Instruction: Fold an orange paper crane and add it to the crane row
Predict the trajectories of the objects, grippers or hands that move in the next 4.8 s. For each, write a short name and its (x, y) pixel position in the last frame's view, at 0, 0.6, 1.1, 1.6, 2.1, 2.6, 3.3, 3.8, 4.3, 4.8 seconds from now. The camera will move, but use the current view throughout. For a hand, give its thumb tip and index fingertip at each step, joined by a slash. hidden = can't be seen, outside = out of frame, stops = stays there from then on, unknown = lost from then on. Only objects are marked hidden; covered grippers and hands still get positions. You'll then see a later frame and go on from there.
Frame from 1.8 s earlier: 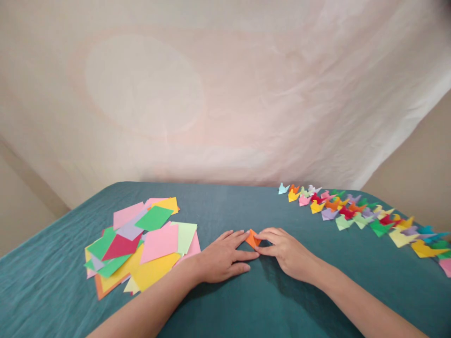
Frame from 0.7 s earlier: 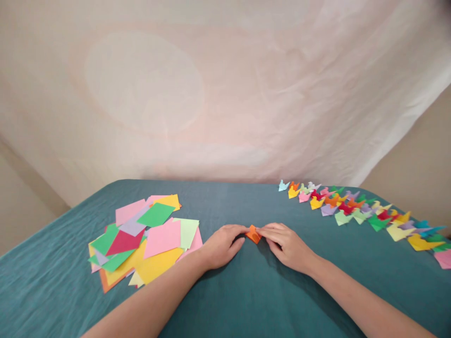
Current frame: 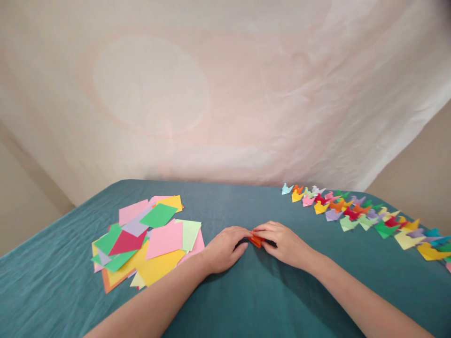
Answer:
left hand: (246, 246)/(257, 239) (244, 241)/(253, 236) (246, 245)/(255, 237) (248, 246)/(257, 235) (249, 247)/(257, 237) (253, 238)/(257, 234) (256, 237)/(259, 233) (257, 238)/(260, 232) (259, 236)/(261, 232) (259, 235)/(261, 233)
right hand: (264, 241)/(251, 237) (261, 238)/(252, 231) (260, 234)/(252, 234) (260, 234)/(252, 234) (261, 234)/(253, 234) (261, 233)/(253, 234) (261, 235)/(258, 235) (264, 234)/(260, 235) stops

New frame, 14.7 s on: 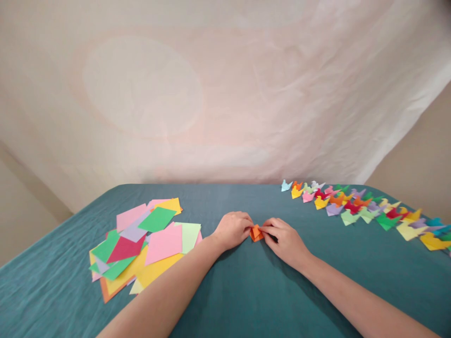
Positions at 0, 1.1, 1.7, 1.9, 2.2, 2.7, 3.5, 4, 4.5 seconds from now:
left hand: (252, 229)/(255, 230) (245, 229)/(258, 228) (245, 228)/(259, 231) (245, 228)/(260, 231) (246, 229)/(258, 232) (250, 231)/(259, 231) (243, 243)/(262, 243) (246, 243)/(260, 241) (247, 244)/(260, 242)
right hand: (266, 234)/(258, 233) (267, 235)/(252, 231) (272, 240)/(251, 235) (273, 242)/(252, 238) (275, 244)/(251, 240) (279, 250)/(254, 246) (280, 251)/(257, 252) (265, 230)/(261, 226) (262, 233)/(262, 232)

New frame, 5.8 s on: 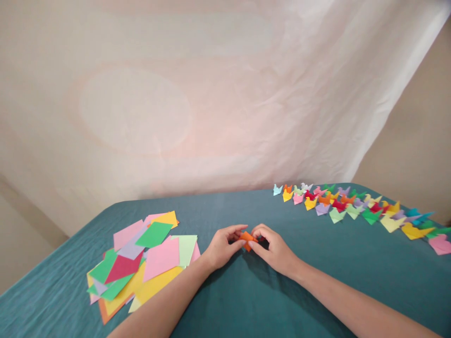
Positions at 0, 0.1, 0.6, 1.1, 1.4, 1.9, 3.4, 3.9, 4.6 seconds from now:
left hand: (246, 243)/(249, 229) (248, 243)/(250, 229) (246, 241)/(248, 226) (246, 244)/(252, 242) (242, 242)/(247, 244) (240, 249)/(253, 244) (246, 249)/(253, 238) (247, 243)/(251, 237) (245, 244)/(249, 236)
right hand: (253, 243)/(253, 244) (252, 245)/(253, 245) (258, 239)/(254, 241) (257, 242)/(253, 244) (254, 244)/(249, 246) (256, 251)/(250, 243) (264, 246)/(256, 247) (260, 247)/(253, 244) (253, 253)/(251, 244)

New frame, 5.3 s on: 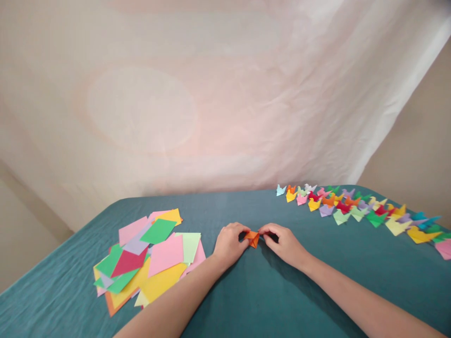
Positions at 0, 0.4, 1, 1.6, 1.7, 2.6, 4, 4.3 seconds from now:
pink paper square: (166, 255) (166, 255) (166, 255) (162, 266) hidden hidden hidden hidden
left hand: (249, 240)/(252, 234) (251, 240)/(252, 234) (235, 254)/(237, 233) (169, 256)/(169, 240) unknown

